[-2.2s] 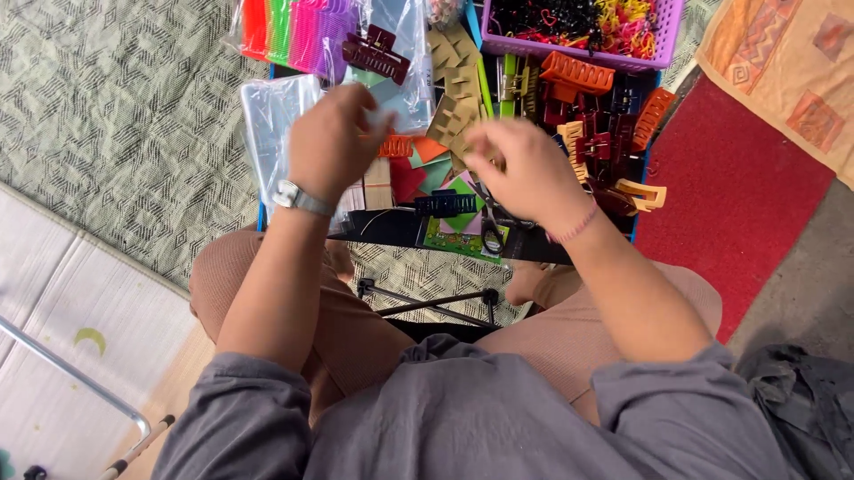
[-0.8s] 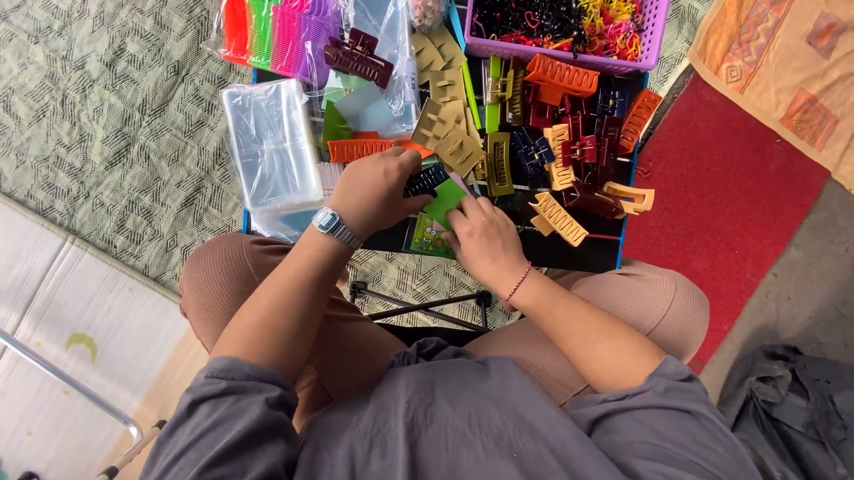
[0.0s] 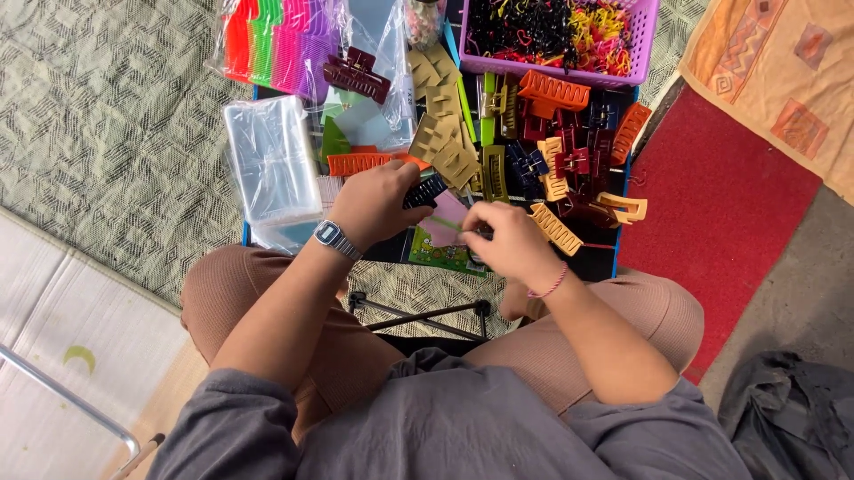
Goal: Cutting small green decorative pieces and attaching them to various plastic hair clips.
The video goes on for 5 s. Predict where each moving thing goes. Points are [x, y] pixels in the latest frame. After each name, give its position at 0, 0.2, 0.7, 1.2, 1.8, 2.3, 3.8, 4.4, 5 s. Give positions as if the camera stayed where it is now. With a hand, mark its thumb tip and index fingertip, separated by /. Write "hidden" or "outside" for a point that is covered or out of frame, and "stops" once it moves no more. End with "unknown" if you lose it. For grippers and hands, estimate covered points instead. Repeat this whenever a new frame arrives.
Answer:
small green paper square: [448, 224] [478, 210] [473, 191] [465, 207] [461, 194] [460, 186] [462, 194] [465, 199] [461, 189]
navy blue claw hair clip: [424, 191] [435, 201] [436, 207] stops
left hand: [424, 214]/[412, 187] [437, 223]/[425, 196] [453, 202]/[451, 188] [436, 194]/[457, 189] [452, 200]/[442, 163] [456, 190]/[445, 180] [453, 198]/[456, 196] [451, 203]/[456, 205] [446, 184]/[448, 187]
right hand: [466, 240]/[465, 234] [494, 210]/[500, 201] [484, 192]/[493, 188] [494, 204]/[476, 193] [470, 206]/[474, 184] [464, 204]/[473, 183] [478, 184]/[475, 186] [482, 182]/[476, 191] [469, 186]/[471, 192]

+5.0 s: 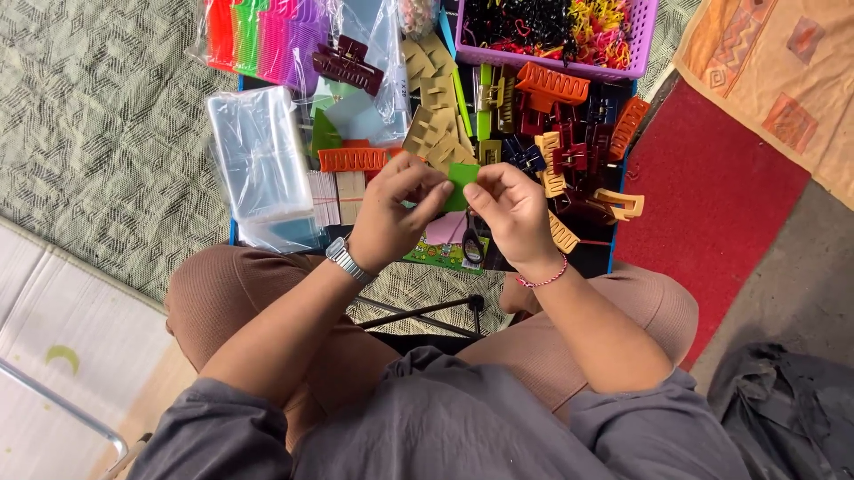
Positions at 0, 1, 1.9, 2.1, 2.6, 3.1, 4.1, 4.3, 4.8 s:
small green paper square: [460, 185] [433, 155] [466, 177] [425, 133] [406, 124] [412, 128] [453, 165] stops
black-handled scissors: [472, 235] [472, 235] [472, 235] [472, 235] [475, 223] [504, 213] [458, 221] stops
left hand: [444, 179]/[446, 182] [446, 174]/[444, 181] [445, 188]/[431, 145] [412, 156]/[399, 140] [404, 147]/[387, 148] [407, 151]/[391, 145] [448, 185]/[426, 156] [450, 189]/[430, 162] [451, 191]/[431, 166]
right hand: [468, 181]/[470, 188] [442, 208]/[453, 202] [481, 193]/[489, 186] [483, 227]/[490, 212] [477, 248]/[494, 218] [505, 251]/[505, 195] [438, 248]/[442, 205] stops

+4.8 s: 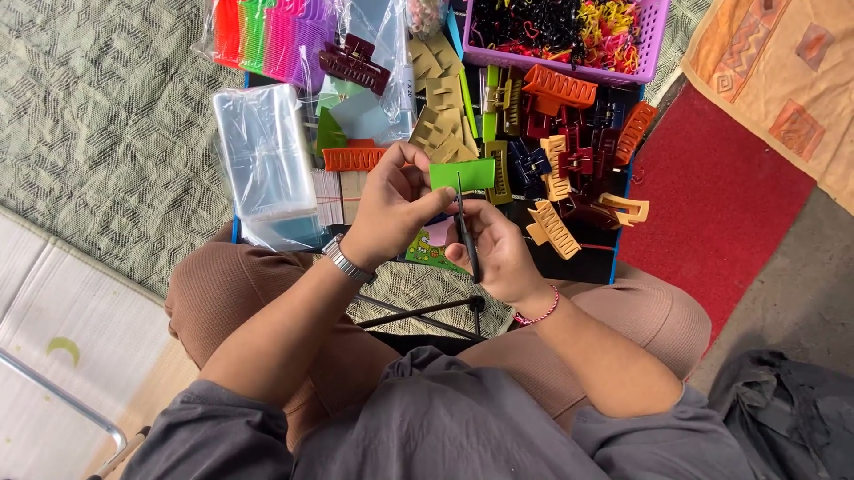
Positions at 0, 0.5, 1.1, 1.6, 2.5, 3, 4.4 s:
left hand: [455, 195]/[436, 170] [456, 196]/[437, 170] [459, 197]/[439, 171] [458, 196]/[438, 170] [460, 196]/[441, 169] [452, 192]/[444, 197] [457, 196]/[443, 205]

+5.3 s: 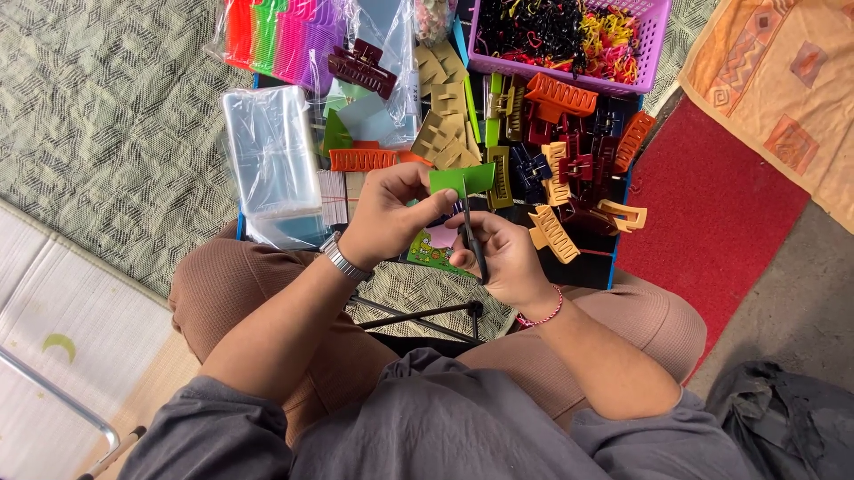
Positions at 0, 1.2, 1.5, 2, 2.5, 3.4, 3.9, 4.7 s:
small green paper square: [462, 180] [424, 155] [426, 156] [430, 162] [458, 210] [471, 189] [475, 194] [474, 195]
left hand: [461, 198]/[448, 207] [427, 173]/[404, 160] [431, 175]/[408, 161] [434, 176]/[419, 168] [452, 222]/[448, 206] [450, 185]/[448, 189] [454, 189]/[448, 193] [458, 207]/[462, 191]
right hand: [443, 257]/[446, 226] [475, 248]/[500, 237] [464, 250]/[494, 239] [468, 248]/[483, 245] [474, 221]/[466, 216] [496, 198]/[495, 206] [485, 205]/[486, 204] [475, 204]/[480, 204]

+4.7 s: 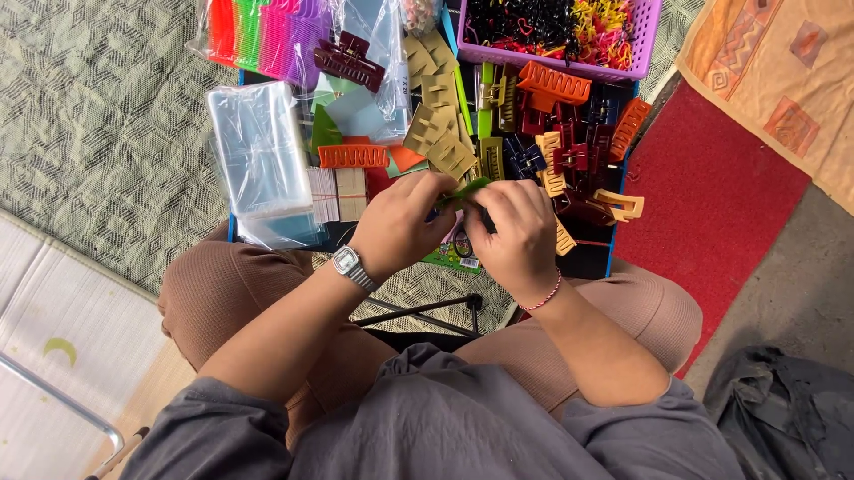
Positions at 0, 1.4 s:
small green paper square: [466, 191] [364, 110]
left hand: [450, 202]/[454, 186] [325, 160]/[336, 148]
right hand: [467, 199]/[472, 200] [373, 96]/[370, 102]

